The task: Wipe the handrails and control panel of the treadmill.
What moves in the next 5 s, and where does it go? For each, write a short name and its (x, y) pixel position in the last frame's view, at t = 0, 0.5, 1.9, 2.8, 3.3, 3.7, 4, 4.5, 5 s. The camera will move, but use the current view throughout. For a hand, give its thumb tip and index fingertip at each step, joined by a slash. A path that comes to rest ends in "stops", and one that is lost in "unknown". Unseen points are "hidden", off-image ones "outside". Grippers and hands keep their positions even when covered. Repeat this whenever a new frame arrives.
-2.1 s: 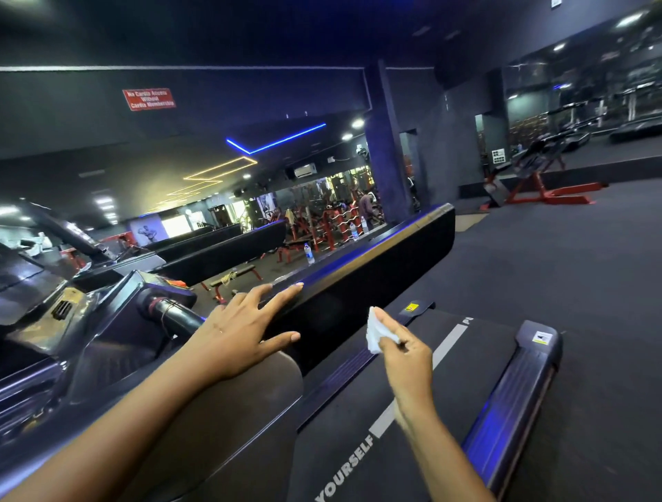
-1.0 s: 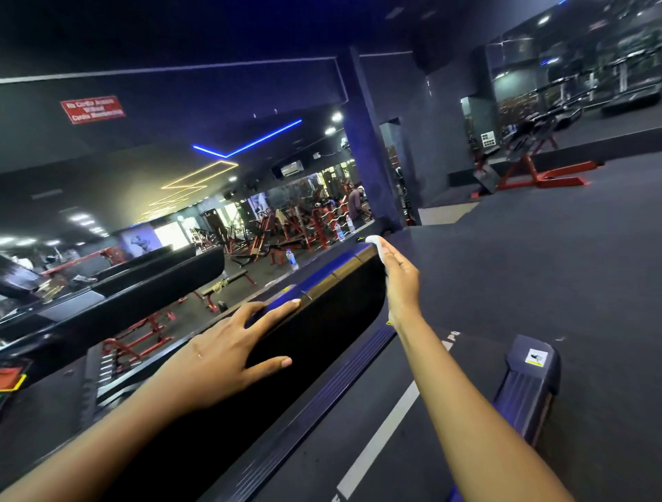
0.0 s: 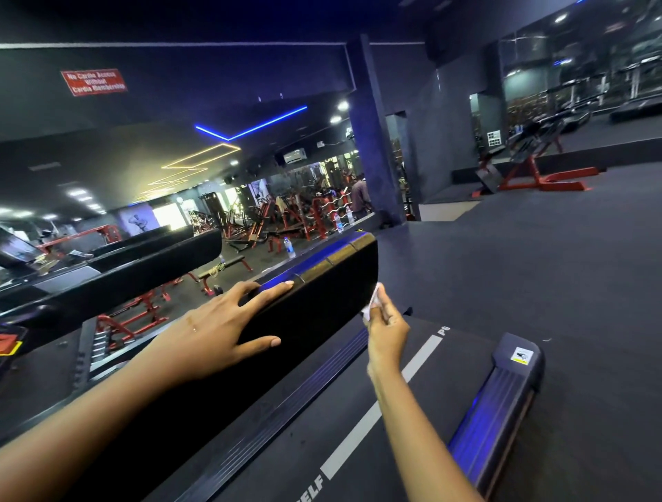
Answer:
small white wipe: (371, 303) (301, 371) (186, 465) outside outside outside outside (590, 405) (511, 317)
left hand: (276, 347)/(289, 277) (272, 348)/(288, 275) outside outside/(13, 427) outside outside outside (543, 425)/(533, 403) (488, 344)/(474, 334)
right hand: (369, 307)/(377, 289) (308, 371)/(317, 346) (187, 475)/(197, 437) outside outside outside outside (599, 408)/(579, 401) (518, 314)/(504, 315)

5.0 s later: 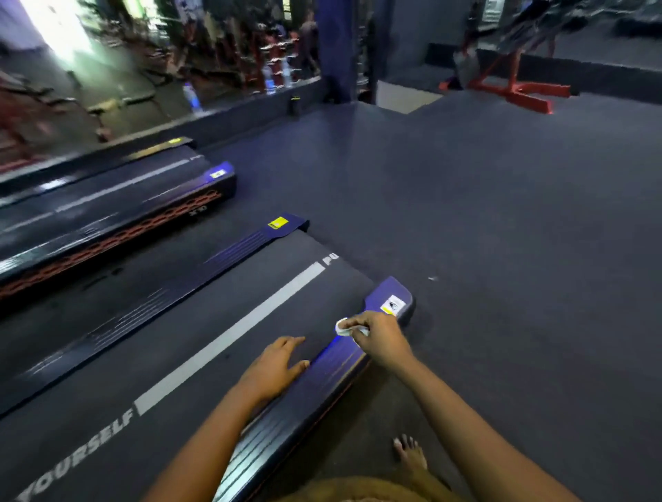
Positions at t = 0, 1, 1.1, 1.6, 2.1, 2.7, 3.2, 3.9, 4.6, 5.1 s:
small white wipe: (346, 328) (165, 243) (114, 233) outside outside hidden hidden hidden hidden hidden
left hand: (306, 355)/(301, 330) (151, 300)/(127, 305) (126, 282)/(100, 292) outside unknown
right hand: (357, 327)/(340, 323) (169, 235)/(155, 244) (132, 223)/(115, 234) outside unknown

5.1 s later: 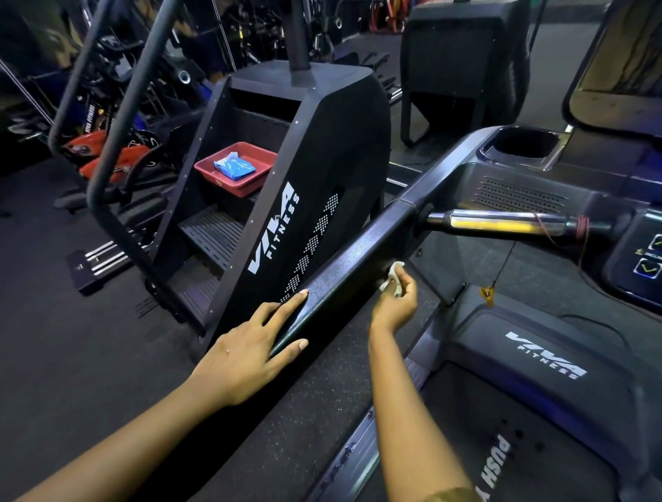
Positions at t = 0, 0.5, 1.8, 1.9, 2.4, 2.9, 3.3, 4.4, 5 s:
small white wipe: (393, 276) (338, 343) (360, 279) (342, 293) (402, 243) (346, 282) (352, 272) (332, 282) (329, 355)
left hand: (306, 346)/(306, 287) (309, 347)/(308, 288) (307, 343)/(307, 286) (304, 340)/(307, 286) (297, 339)/(304, 287) (291, 334)/(306, 288) (275, 336)/(283, 288) (176, 453)/(212, 359) (205, 429)/(219, 358)
right hand: (387, 286)/(393, 269) (354, 340)/(354, 328) (358, 301)/(362, 277) (336, 320)/(341, 297) (403, 259)/(403, 236) (341, 306)/(343, 283) (356, 292)/(349, 268) (340, 310)/(327, 286) (335, 362)/(331, 335)

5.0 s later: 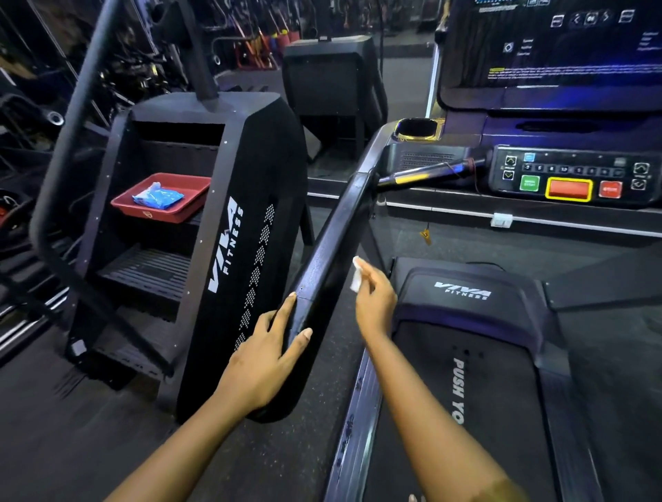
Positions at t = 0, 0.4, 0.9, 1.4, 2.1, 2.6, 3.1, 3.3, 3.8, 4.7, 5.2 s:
small white wipe: (357, 275) (325, 309) (354, 270) (322, 348) (327, 308) (352, 246) (310, 331) (320, 273) (285, 322) (287, 348) (327, 332)
left hand: (307, 327)/(292, 285) (307, 326)/(292, 286) (306, 327)/(292, 286) (308, 331)/(294, 287) (306, 325)/(292, 287) (304, 323)/(291, 286) (301, 317)/(290, 286) (296, 315)/(281, 285) (269, 334)/(263, 298) (276, 330)/(275, 308) (290, 335)/(286, 305)
right hand: (363, 278)/(354, 261) (328, 331)/(324, 305) (357, 279)/(353, 264) (325, 360)/(320, 342) (329, 335)/(328, 305) (354, 255)/(352, 239) (318, 351)/(312, 321) (326, 282)/(316, 268) (302, 354)/(277, 327) (297, 377)/(285, 351) (329, 342)/(330, 324)

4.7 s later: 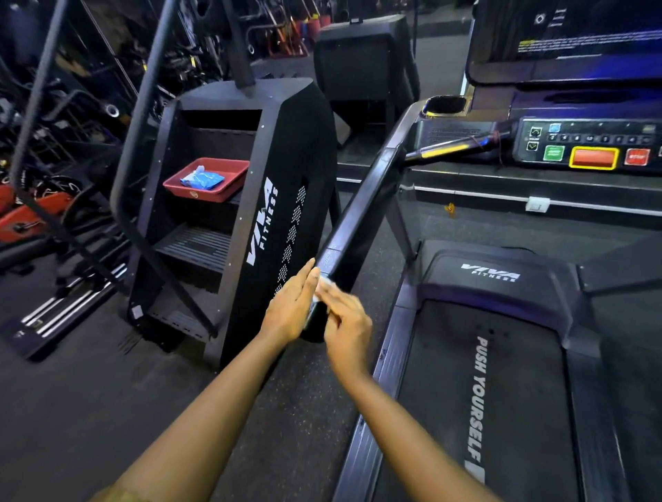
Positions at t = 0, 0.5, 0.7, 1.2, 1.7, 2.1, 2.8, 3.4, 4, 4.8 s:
small white wipe: (323, 286) (355, 284) (344, 309) (316, 337) (344, 287) (317, 274) (338, 246) (323, 273) (433, 286) outside
left hand: (314, 270)/(312, 257) (325, 274)/(322, 254) (321, 273)/(324, 257) (311, 267)/(325, 264) (312, 268)/(322, 260) (302, 262)/(327, 262) (308, 258)/(314, 255) (309, 263)/(314, 256) (369, 261)/(365, 238) outside
right hand: (330, 309)/(321, 287) (356, 291)/(358, 278) (342, 321)/(347, 299) (320, 343)/(323, 318) (344, 303)/(345, 278) (326, 284)/(317, 267) (348, 254)/(334, 240) (327, 292)/(316, 279) (444, 285)/(437, 271) outside

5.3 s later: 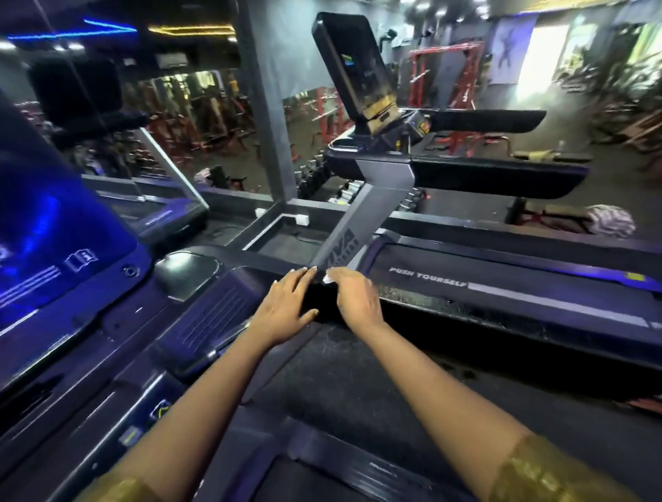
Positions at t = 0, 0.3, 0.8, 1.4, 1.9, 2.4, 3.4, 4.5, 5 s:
small white wipe: (328, 277) (340, 279) (330, 277) (378, 288) (486, 313) (474, 305) (641, 345) outside (631, 410)
left hand: (317, 311)/(311, 265) (323, 313)/(324, 268) (323, 311)/(325, 271) (356, 304)/(367, 259) (410, 328)/(421, 293) (409, 324)/(418, 295) (509, 349)/(535, 315) (565, 364)/(605, 338) (567, 368)/(613, 342)
right hand: (338, 280)/(328, 275) (350, 286)/(342, 265) (339, 276)/(333, 257) (394, 296)/(391, 265) (506, 338)/(499, 302) (486, 321)/(480, 289) (655, 374)/(646, 337) outside (637, 404)/(655, 386)

